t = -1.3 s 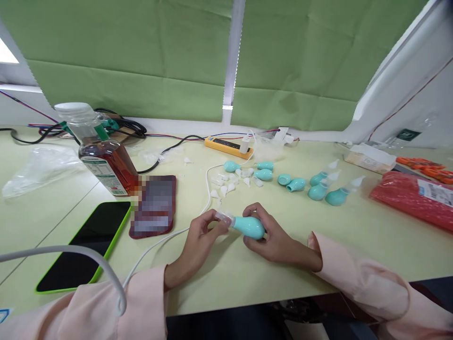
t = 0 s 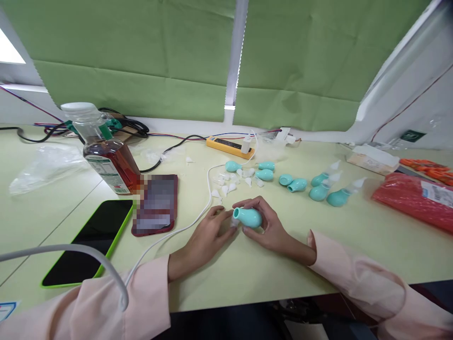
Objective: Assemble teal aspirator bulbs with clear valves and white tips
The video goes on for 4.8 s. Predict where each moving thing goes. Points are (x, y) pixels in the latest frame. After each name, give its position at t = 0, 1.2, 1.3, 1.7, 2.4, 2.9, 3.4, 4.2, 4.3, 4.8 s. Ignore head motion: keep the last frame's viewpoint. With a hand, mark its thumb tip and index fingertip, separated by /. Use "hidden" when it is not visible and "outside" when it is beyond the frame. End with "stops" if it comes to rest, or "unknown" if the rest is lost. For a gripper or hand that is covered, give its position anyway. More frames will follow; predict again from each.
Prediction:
teal aspirator bulb: (248, 217) (259, 223) (259, 224) (256, 227) (229, 229) (225, 246) (224, 243) (220, 235) (221, 236) (222, 241)
clear valve connector: (234, 222) (236, 225) (237, 225) (237, 231) (223, 214) (231, 240) (235, 234) (234, 229) (235, 230) (235, 234)
white cone tip: (216, 194) (216, 194) (216, 194) (216, 194) (216, 194) (216, 194) (214, 195) (244, 224) (245, 225) (243, 230)
left hand: (235, 226)/(238, 217) (238, 229)/(241, 230) (238, 229)/(240, 231) (238, 238)/(244, 238) (229, 216)/(234, 211) (242, 246)/(235, 238) (237, 243)/(239, 228) (240, 234)/(240, 226) (240, 235)/(242, 228) (240, 239)/(244, 236)
right hand: (243, 228)/(245, 211) (251, 233)/(251, 220) (248, 234)/(250, 221) (247, 240)/(247, 223) (253, 191)/(251, 178) (221, 207)/(218, 200) (221, 204)/(215, 196) (253, 229)/(242, 221) (252, 229)/(241, 222) (251, 235)/(240, 229)

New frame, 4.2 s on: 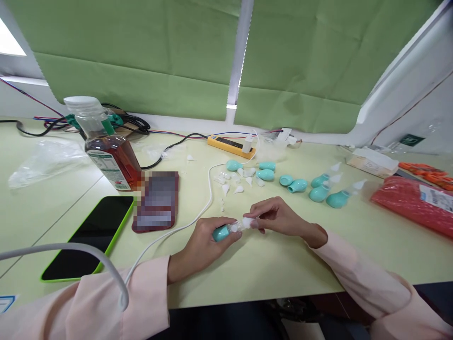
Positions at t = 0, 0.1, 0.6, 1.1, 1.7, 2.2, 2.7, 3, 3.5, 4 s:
teal aspirator bulb: (221, 233) (222, 234) (223, 240) (223, 235) (297, 194) stops
clear valve connector: (235, 228) (236, 229) (236, 233) (236, 228) (303, 184) stops
white cone tip: (246, 223) (247, 224) (245, 229) (244, 222) (308, 176) (312, 180) stops
left hand: (241, 233)/(241, 226) (241, 234)/(242, 227) (241, 238)/(244, 235) (240, 235)/(245, 226) (234, 234)/(243, 224) (234, 234)/(244, 232) (234, 236)/(243, 239) stops
right hand: (254, 229)/(243, 220) (253, 229)/(242, 221) (252, 234)/(241, 228) (244, 228)/(237, 223) (305, 174)/(313, 181) (248, 187)/(245, 175) (233, 192)/(225, 184) (231, 191)/(228, 187) (235, 190)/(230, 192) (236, 193)/(230, 195)

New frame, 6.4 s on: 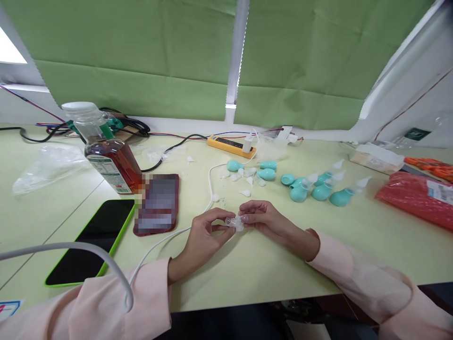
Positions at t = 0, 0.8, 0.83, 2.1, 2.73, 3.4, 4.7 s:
teal aspirator bulb: (267, 174) (267, 174) (267, 174) (267, 174) (267, 174) (264, 177) (251, 230)
clear valve connector: (236, 224) (236, 224) (236, 224) (239, 227) (226, 221) (228, 218) (230, 227)
left hand: (236, 229)/(236, 219) (235, 229)/(237, 219) (235, 229)/(238, 219) (240, 233)/(242, 228) (229, 224)/(226, 219) (233, 225)/(228, 213) (223, 216)/(211, 234)
right hand: (243, 219)/(240, 210) (242, 220)/(239, 214) (242, 220)/(239, 214) (239, 222)/(237, 223) (245, 198)/(244, 183) (264, 181)/(266, 173) (245, 237)/(241, 224)

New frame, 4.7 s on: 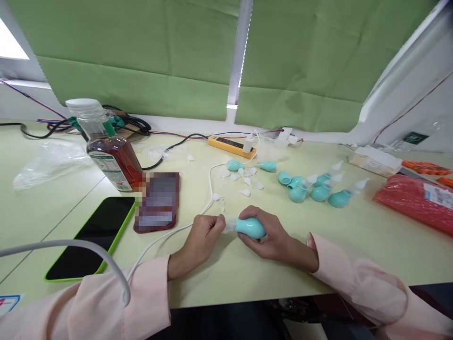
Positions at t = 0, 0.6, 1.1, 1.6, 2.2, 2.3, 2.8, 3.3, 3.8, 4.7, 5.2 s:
teal aspirator bulb: (251, 228) (247, 234) (248, 236) (249, 239) (247, 239) (247, 239) (245, 237) (244, 223) (221, 229) (221, 234) (219, 235)
clear valve connector: (229, 226) (230, 234) (231, 238) (230, 237) (230, 238) (229, 237) (229, 236) (227, 215) (229, 218) (234, 227) (232, 227)
white cone tip: (246, 193) (246, 193) (246, 193) (246, 193) (246, 193) (246, 193) (246, 193) (246, 193) (246, 193) (245, 220) (241, 220)
left hand: (223, 215)/(211, 231) (223, 224)/(213, 244) (223, 228)/(213, 250) (223, 226)/(210, 239) (222, 223)/(210, 242) (221, 222)/(210, 243) (224, 221)/(211, 243) (237, 223)/(241, 213) (238, 224)/(231, 232) (240, 233)/(244, 228) (236, 231)/(239, 231)
right hand: (244, 235)/(241, 222) (236, 243)/(237, 233) (237, 251)/(236, 235) (236, 254)/(234, 226) (234, 250)/(237, 226) (233, 253)/(236, 226) (233, 259)/(231, 229) (231, 236)/(236, 216) (246, 195)/(243, 181) (250, 228)/(242, 217) (245, 227)/(238, 216)

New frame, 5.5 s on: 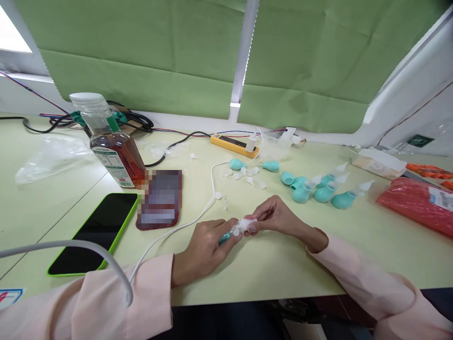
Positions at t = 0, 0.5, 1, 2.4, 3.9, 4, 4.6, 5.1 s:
teal aspirator bulb: (225, 237) (227, 239) (279, 189) stops
clear valve connector: (237, 230) (239, 231) (286, 179) stops
white cone tip: (246, 225) (249, 225) (289, 171) (293, 173) stops
left hand: (239, 234)/(241, 233) (240, 239)/(245, 227) (238, 230)/(245, 221) (231, 211)/(228, 200) (238, 224)/(226, 207) (238, 224)/(226, 208) (237, 223)/(223, 209) (239, 226)/(225, 209)
right hand: (251, 234)/(245, 226) (251, 236)/(248, 228) (291, 165)/(292, 173) (231, 214)/(225, 208) (238, 212)/(235, 209) (238, 210)/(234, 209) (236, 220)/(229, 213) (240, 209)/(234, 211)

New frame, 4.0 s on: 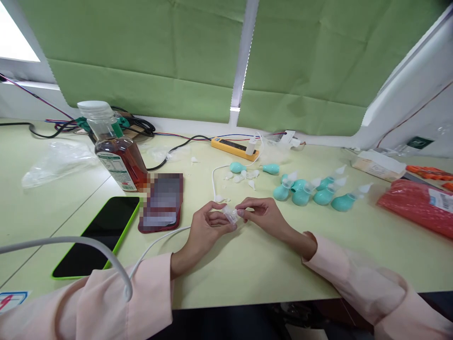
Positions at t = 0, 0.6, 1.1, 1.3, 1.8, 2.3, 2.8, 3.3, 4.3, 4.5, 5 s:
teal aspirator bulb: (236, 168) (236, 168) (236, 168) (236, 168) (236, 168) (236, 168) (236, 168) (237, 168) (258, 215) (260, 218) (259, 224)
clear valve connector: (231, 214) (229, 215) (232, 216) (234, 218) (232, 220) (235, 227) stops
left hand: (239, 227)/(227, 210) (238, 225)/(224, 211) (240, 229)/(226, 212) (242, 232)/(229, 214) (242, 232)/(233, 213) (246, 238)/(237, 215) (244, 231)/(241, 210) (243, 233)/(237, 217) (240, 229)/(242, 219) (240, 227)/(240, 224) (238, 224)/(235, 231)
right hand: (239, 213)/(235, 211) (237, 223)/(230, 216) (240, 212)/(235, 214) (239, 213)/(235, 215) (237, 215)/(235, 206) (235, 222)/(227, 215) (234, 221)/(231, 216) (240, 171)/(237, 159) (257, 219)/(252, 210) (254, 223)/(253, 216) (253, 230)/(252, 223)

